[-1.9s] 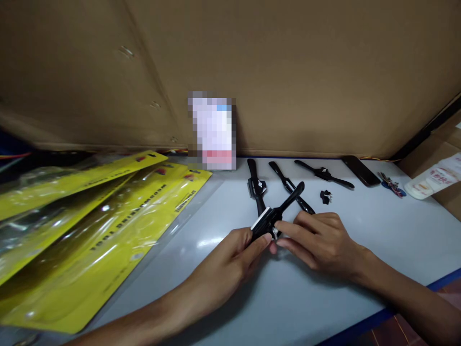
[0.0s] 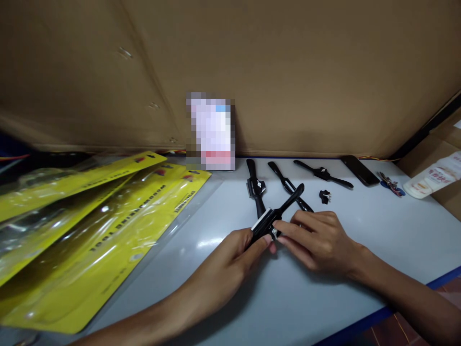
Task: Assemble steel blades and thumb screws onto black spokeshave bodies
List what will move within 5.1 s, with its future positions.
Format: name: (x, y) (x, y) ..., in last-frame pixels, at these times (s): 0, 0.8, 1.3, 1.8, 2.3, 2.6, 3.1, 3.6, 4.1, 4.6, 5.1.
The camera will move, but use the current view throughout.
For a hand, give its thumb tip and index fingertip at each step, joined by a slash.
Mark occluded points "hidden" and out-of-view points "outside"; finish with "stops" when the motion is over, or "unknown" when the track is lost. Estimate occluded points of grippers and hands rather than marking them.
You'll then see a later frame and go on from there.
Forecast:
black spokeshave: (267, 224) (269, 229) (274, 237) (269, 230) (237, 206) (226, 203) (226, 206) (227, 210) (224, 219) stops
silver thumb screw: (277, 233) (277, 236) (284, 245) (276, 237) (243, 212) (233, 207) (233, 208) (232, 213) (229, 216) stops
left hand: (278, 236)/(265, 256) (280, 243)/(262, 263) (285, 253)/(274, 267) (279, 242)/(264, 261) (249, 211)/(232, 237) (227, 207)/(220, 224) (226, 209)/(219, 212) (225, 215)/(217, 214) (268, 239)/(265, 244) (287, 248)/(279, 271) (292, 239)/(281, 262)
right hand: (284, 234)/(278, 230) (279, 235)/(288, 242) (291, 223)/(301, 241) (341, 166)/(349, 182) (335, 168)/(340, 184) (334, 168)/(336, 183) (333, 166)/(333, 179) (330, 170)/(329, 183) (328, 177)/(328, 190) (333, 178)/(334, 191) (331, 179)/(330, 189)

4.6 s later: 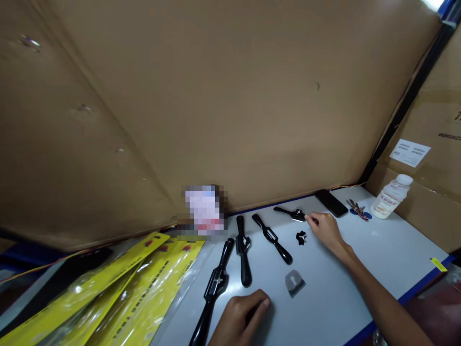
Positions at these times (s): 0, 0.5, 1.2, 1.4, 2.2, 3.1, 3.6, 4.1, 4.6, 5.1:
black spokeshave: (270, 235) (270, 235) (270, 235) (270, 235) (282, 226) (256, 268) (250, 267) (247, 266) (252, 266) (253, 268)
small black blade cap: (301, 237) (301, 237) (301, 237) (301, 237) (301, 237) (301, 237) (285, 243) stops
silver thumb screw: (303, 235) (303, 235) (303, 235) (303, 235) (303, 235) (303, 235) (286, 238) (288, 235) (291, 232) (293, 229)
left hand: (268, 299)/(265, 322) (269, 290)/(266, 312) (268, 288)/(266, 306) (271, 290)/(270, 304) (264, 280)/(268, 292) (254, 271)/(261, 291) (250, 269)/(258, 288) (248, 267)/(248, 288) (254, 270)/(251, 290) (257, 273)/(253, 295)
right hand: (307, 217)/(310, 228) (306, 218)/(308, 226) (311, 224)/(309, 222) (312, 225)/(310, 220) (290, 234)/(295, 244) (298, 218)/(301, 220) (290, 242)/(286, 241) (297, 245)/(293, 240) (284, 246)/(288, 244) (296, 260)/(290, 252)

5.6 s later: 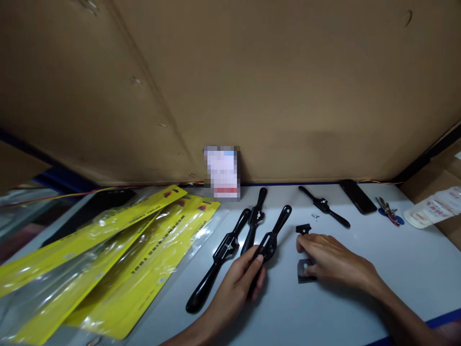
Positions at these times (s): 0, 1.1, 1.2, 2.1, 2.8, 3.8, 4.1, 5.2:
black spokeshave: (267, 246) (268, 250) (268, 251) (267, 253) (267, 250) (278, 256) (278, 256) (273, 256)
slotted steel blade: (305, 271) (278, 255) (277, 254) (274, 253) (271, 253) (282, 261) (284, 262) hidden
small black blade cap: (303, 229) (303, 229) (303, 229) (303, 229) (303, 229) (284, 257) (283, 260) (279, 260)
left hand: (273, 254)/(262, 272) (275, 260)/(275, 271) (276, 261)/(277, 272) (274, 261)/(270, 281) (277, 257)/(269, 276) (285, 263)/(275, 282) (284, 261)/(275, 280) (277, 262)/(272, 283)
right hand: (310, 271)/(303, 258) (271, 255)/(286, 261) (270, 255)/(284, 261) (273, 253)/(284, 272) (308, 232)/(307, 227) (278, 257)/(278, 255) (303, 221)/(303, 223) (323, 224)/(317, 227)

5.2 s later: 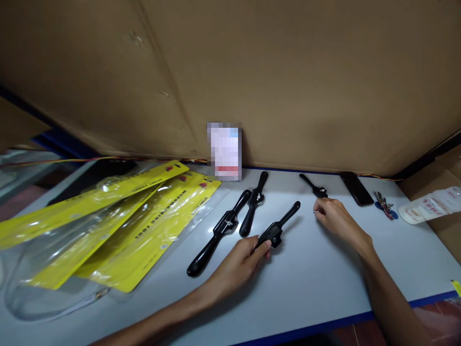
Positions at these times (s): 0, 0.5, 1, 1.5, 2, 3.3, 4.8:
silver thumb screw: (316, 211) (285, 237) (280, 240) hidden hidden hidden (272, 230)
left hand: (274, 241)/(267, 259) (275, 242)/(269, 260) (276, 243)/(269, 259) (281, 244)/(277, 254) (278, 242)/(273, 246) (278, 241)/(273, 244) (273, 235)/(259, 242)
right hand: (320, 212)/(314, 214) (289, 237)/(284, 237) (284, 244)/(276, 242) (292, 252)/(270, 252) (276, 235)/(272, 239) (275, 233)/(279, 234) (269, 241)/(279, 233)

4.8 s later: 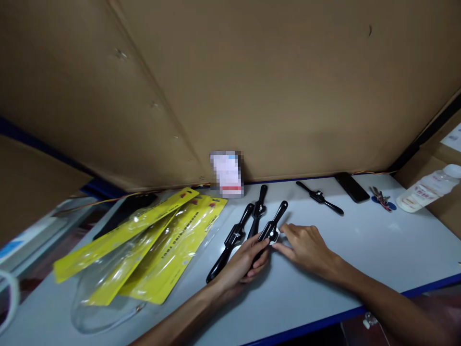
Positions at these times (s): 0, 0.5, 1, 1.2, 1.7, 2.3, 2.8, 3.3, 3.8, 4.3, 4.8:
left hand: (273, 238)/(264, 248) (273, 238)/(260, 260) (275, 242)/(266, 255) (276, 243)/(266, 256) (277, 245)/(265, 259) (276, 244)/(263, 259) (277, 246)/(267, 255) stops
right hand: (273, 246)/(282, 238) (272, 246)/(279, 245) (275, 240)/(274, 243) (276, 241)/(275, 248) (274, 241)/(273, 245) (276, 240)/(277, 244) (275, 244)/(274, 250) (275, 242)/(274, 246) (271, 241)/(275, 238) (278, 238)/(273, 240) (277, 241)/(277, 248)

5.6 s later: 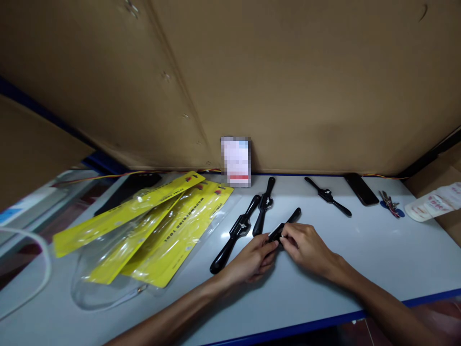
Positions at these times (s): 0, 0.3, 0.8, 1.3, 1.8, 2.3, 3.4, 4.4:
left hand: (284, 242)/(275, 248) (286, 243)/(276, 249) (284, 241)/(278, 245) (284, 243)/(278, 244) (286, 246)/(280, 246) (285, 244)/(278, 246) (284, 251)/(282, 253) (285, 255)/(284, 259)
right hand: (283, 239)/(283, 245) (282, 238)/(284, 239) (280, 232)/(285, 236) (282, 241)/(279, 245) (283, 237)/(282, 241) (283, 236)/(289, 245) (285, 235)/(286, 250) (282, 239)/(287, 255)

